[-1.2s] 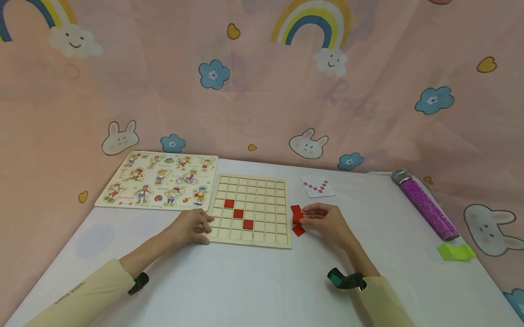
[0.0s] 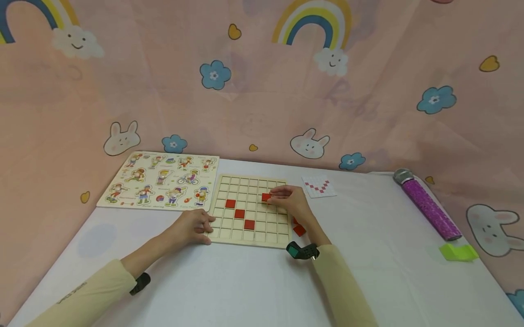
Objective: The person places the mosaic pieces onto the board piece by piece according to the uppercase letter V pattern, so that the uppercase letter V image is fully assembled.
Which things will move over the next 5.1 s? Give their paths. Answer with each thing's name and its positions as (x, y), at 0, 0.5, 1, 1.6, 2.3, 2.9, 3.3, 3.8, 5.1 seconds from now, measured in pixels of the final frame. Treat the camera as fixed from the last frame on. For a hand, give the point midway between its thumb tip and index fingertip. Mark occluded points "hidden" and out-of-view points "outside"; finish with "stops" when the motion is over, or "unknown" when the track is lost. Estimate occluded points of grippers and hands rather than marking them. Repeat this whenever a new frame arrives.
red square mosaic tile: (267, 197) (255, 195) (241, 194) (229, 194) (222, 194) stops
right hand: (277, 196) (265, 192) (251, 191) (239, 191) (234, 190) (243, 191) (269, 200) (301, 217) (307, 230)

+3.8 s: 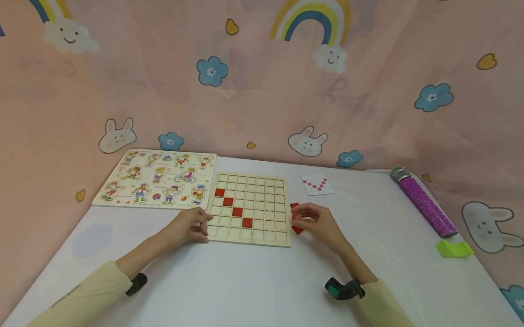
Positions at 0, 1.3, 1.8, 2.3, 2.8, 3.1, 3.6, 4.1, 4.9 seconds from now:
red square mosaic tile: (297, 230) (295, 230) (298, 226) (293, 221) (284, 216) (277, 214) (268, 213) (262, 213) (259, 214)
right hand: (299, 215) (305, 228) (309, 224) (305, 219) (295, 214) (288, 212) (278, 211) stops

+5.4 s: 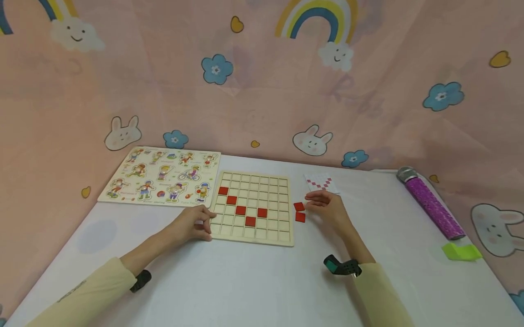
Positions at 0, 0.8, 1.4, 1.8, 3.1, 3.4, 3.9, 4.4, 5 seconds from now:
red square mosaic tile: (299, 206) (298, 206) (303, 203) (300, 204) (278, 205) (275, 204) stops
right hand: (312, 200) (308, 204) (314, 200) (311, 202) (288, 203) (286, 203) (288, 202) (311, 211) (308, 212)

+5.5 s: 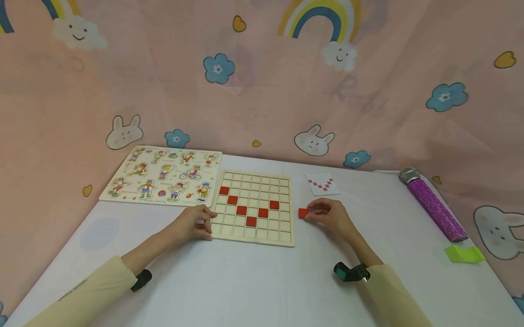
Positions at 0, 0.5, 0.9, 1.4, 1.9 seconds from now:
red square mosaic tile: (303, 213) (305, 204) (298, 200) (292, 198) (286, 197)
right hand: (313, 212) (317, 203) (310, 198) (303, 195) (297, 195)

